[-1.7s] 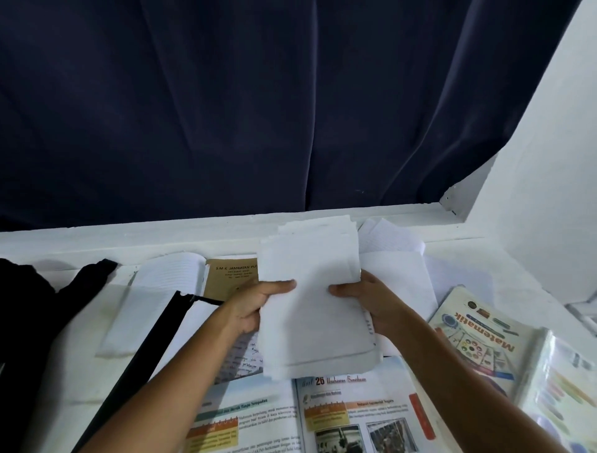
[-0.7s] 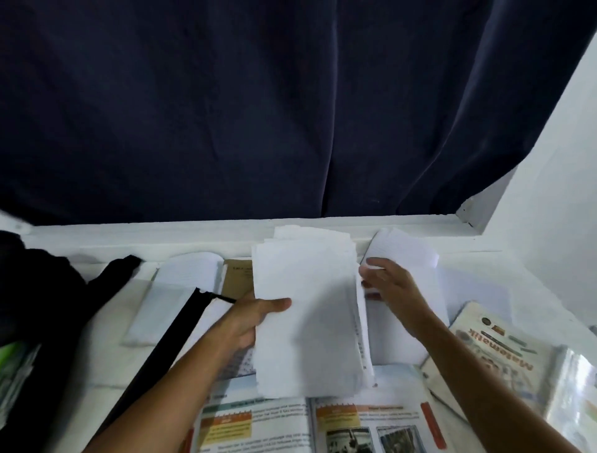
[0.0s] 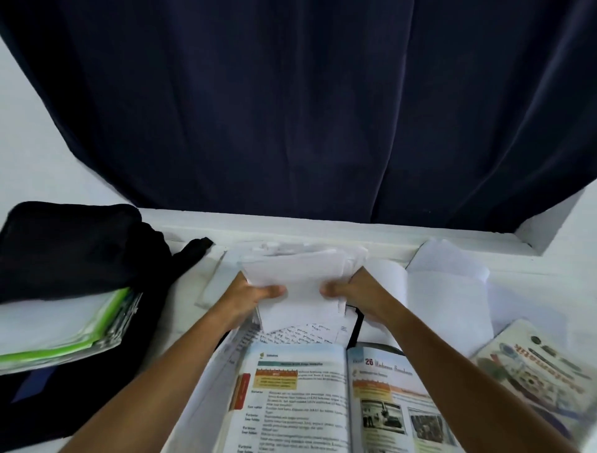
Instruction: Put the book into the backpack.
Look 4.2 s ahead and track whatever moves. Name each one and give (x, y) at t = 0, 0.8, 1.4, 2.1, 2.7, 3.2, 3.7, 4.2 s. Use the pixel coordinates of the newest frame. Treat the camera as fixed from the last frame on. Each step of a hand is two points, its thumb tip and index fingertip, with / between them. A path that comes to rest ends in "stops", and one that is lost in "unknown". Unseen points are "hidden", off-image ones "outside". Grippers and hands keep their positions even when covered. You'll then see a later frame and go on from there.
stack of loose white papers: (300, 285) (301, 271) (325, 334) (302, 337) (272, 343) (268, 355) (241, 349) (215, 311)
black file folder with clear cover: (275, 338) (275, 338) (275, 338) (275, 338) (275, 338) (275, 338) (307, 321) (270, 325)
left hand: (289, 290)/(282, 270) (286, 284)/(284, 265) (228, 386)/(219, 389) (190, 362)/(198, 350) (199, 344)/(190, 329) (193, 340)/(190, 332) (176, 320)/(180, 324) (173, 305)/(175, 316)
right hand: (318, 291)/(318, 271) (319, 301)/(310, 274) (331, 351)/(334, 336) (293, 371)/(307, 332) (270, 361)/(275, 340) (269, 373)/(270, 351) (245, 360)/(247, 349) (217, 320)/(230, 314)

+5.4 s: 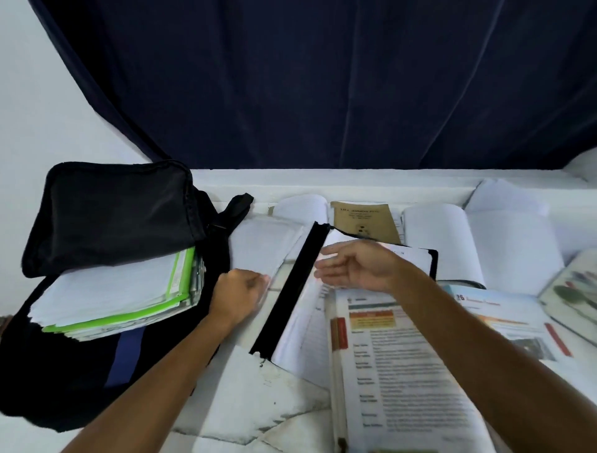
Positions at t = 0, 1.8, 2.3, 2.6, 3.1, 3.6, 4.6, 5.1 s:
black file folder with clear cover: (317, 304) (317, 304) (317, 304) (317, 304) (317, 304) (317, 304) (343, 298) (348, 301)
open illustrated textbook: (457, 369) (534, 415) (541, 430) (546, 440) outside outside outside (530, 398)
teal-edged textbook: hidden outside outside outside outside outside outside (385, 422)
left hand: (264, 275)/(262, 287) (446, 367)/(417, 349) unknown
right hand: (336, 263)/(322, 257) (584, 378)/(582, 372) outside/(559, 373) outside/(494, 402) outside/(524, 415) outside (458, 313)/(446, 306) (378, 320)/(378, 303)

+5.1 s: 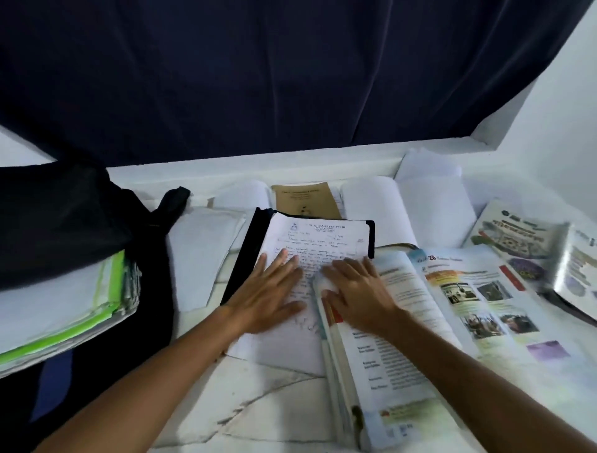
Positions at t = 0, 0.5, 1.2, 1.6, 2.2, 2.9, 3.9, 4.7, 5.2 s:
stack of loose white papers: (202, 254) (202, 254) (202, 254) (202, 254) (202, 254) (249, 228) (354, 205) (348, 193) (318, 208)
black file folder with clear cover: (298, 280) (303, 285) (305, 282) (305, 278) (319, 229) (368, 224) (366, 224) (344, 187) (321, 191)
open illustrated textbook: (443, 332) (464, 352) (426, 323) stops
teal-edged textbook: (336, 383) (352, 410) (337, 370) stops
left hand: (307, 303)/(301, 264) (304, 310)/(303, 266) (302, 304)/(301, 270) (301, 301)/(302, 267) (300, 255)/(294, 234) (216, 222)/(204, 233) (373, 156)/(363, 187) (304, 191)/(296, 194) (285, 214)/(256, 198)
right hand: (325, 292)/(325, 277) (336, 334)/(330, 303) (361, 246)/(363, 246) (353, 279)/(339, 250) (354, 210)/(343, 192) (394, 207)/(383, 196) (411, 181)/(380, 197) (377, 176)/(369, 167) (352, 206)/(341, 190)

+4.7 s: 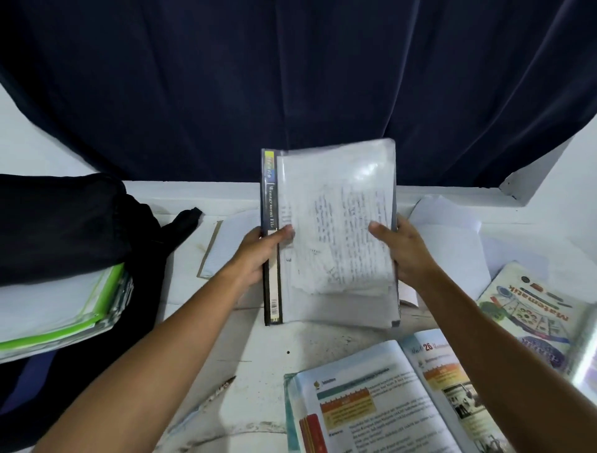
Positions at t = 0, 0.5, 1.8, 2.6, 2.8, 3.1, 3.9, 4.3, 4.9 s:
stack of loose white papers: (338, 238) (296, 252) (200, 226) outside outside outside outside (35, 260) (29, 281)
black file folder with clear cover: (329, 234) (299, 238) (212, 222) (29, 334) (34, 346) (38, 372) (36, 312) (53, 264) (31, 294)
black backpack: (75, 304) (75, 304) (75, 304) (75, 304) (73, 307) (95, 301) (74, 301) (70, 300) (68, 304)
left hand: (295, 230)/(290, 231) (261, 254)/(247, 231) (142, 279)/(138, 248) outside outside (9, 279)/(18, 235) outside outside outside
right hand: (369, 225)/(365, 214) (326, 257)/(323, 237) (236, 235)/(240, 219) outside/(63, 336) outside/(75, 353) outside/(67, 388) (8, 356)/(24, 333) (20, 289)/(50, 277) outside

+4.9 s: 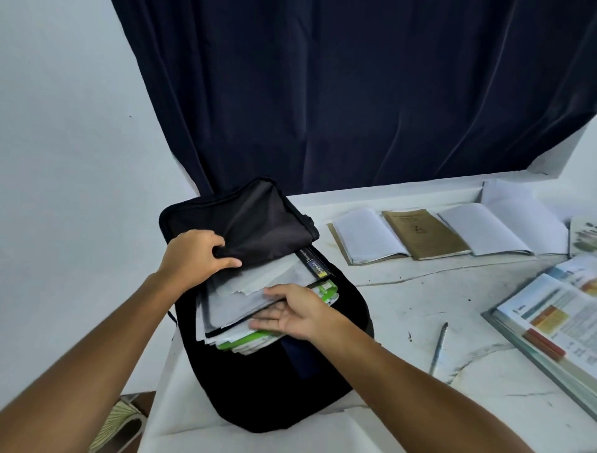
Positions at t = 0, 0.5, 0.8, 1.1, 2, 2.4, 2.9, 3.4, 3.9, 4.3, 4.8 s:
black backpack: (261, 304) (250, 295) stops
brown exercise book with loose sheets: (424, 234) (424, 234) (424, 234) (424, 234) (423, 231) (441, 286) (454, 289) stops
brown exercise book with lined pages: (368, 235) (368, 235) (368, 235) (368, 235) (368, 235) (368, 235) (394, 233) (392, 230) (420, 223) (403, 230) (405, 230)
left hand: (242, 261)/(219, 258) (283, 293)/(276, 282) (379, 297)/(370, 284) (420, 273)/(415, 266) (417, 230)/(413, 227) (389, 255)/(385, 264) (372, 239)/(355, 248) (390, 226)/(370, 233) (432, 212)/(418, 207) (398, 225)/(389, 230) (481, 224)/(457, 225)
right hand: (258, 297)/(258, 298) (405, 302)/(402, 302) (448, 305)/(445, 307) (468, 261)/(466, 262) (447, 224)/(444, 220) (454, 268)/(436, 265) (454, 230)/(442, 228) (443, 232)/(431, 226) (450, 212)/(439, 228) (443, 226)/(437, 225) (526, 228)/(515, 228)

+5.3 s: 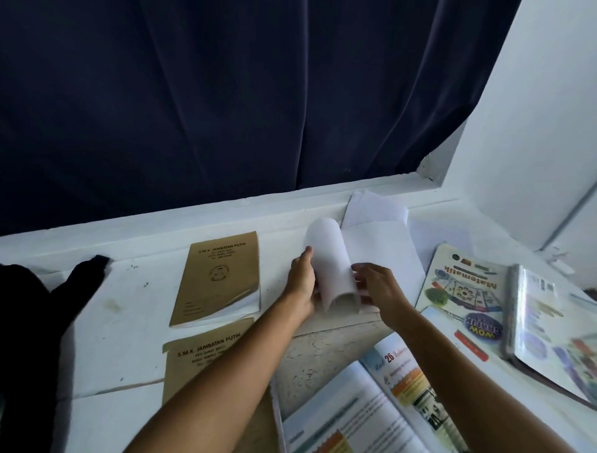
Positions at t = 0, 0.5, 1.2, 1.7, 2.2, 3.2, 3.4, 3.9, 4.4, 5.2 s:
brown exercise book with loose sheets: (219, 392) (219, 392) (219, 392) (219, 392) (219, 392) (229, 423) (209, 377) (190, 345) hidden hidden
brown exercise book with lined pages: (218, 278) (218, 278) (218, 278) (215, 283) (196, 280) (226, 392) (205, 357) (191, 321) (184, 302) hidden
white Buku Latihan exercise book: (359, 266) (393, 265) (354, 251) (316, 285) (309, 290) stops
thick brown exercise book: (399, 217) (399, 217) (399, 217) (399, 217) (399, 217) (399, 217) (399, 217) (399, 217) (404, 241) (435, 244)
left hand: (309, 246)/(316, 256) (360, 229)/(369, 238) (342, 231)/(341, 238) (224, 301)/(219, 280) (180, 276)/(170, 282) (175, 396)/(165, 387) (162, 361)/(160, 356) (205, 292)/(201, 279) (370, 228)/(342, 227) (436, 227)/(429, 238)
right hand: (358, 268)/(348, 272) (466, 238)/(445, 241) (366, 249)/(367, 249) (330, 282)/(343, 256) (209, 289)/(210, 290) (252, 373)/(258, 341) (233, 341)/(240, 314) (252, 296)/(257, 284) (425, 256)/(423, 248) (492, 222)/(457, 232)

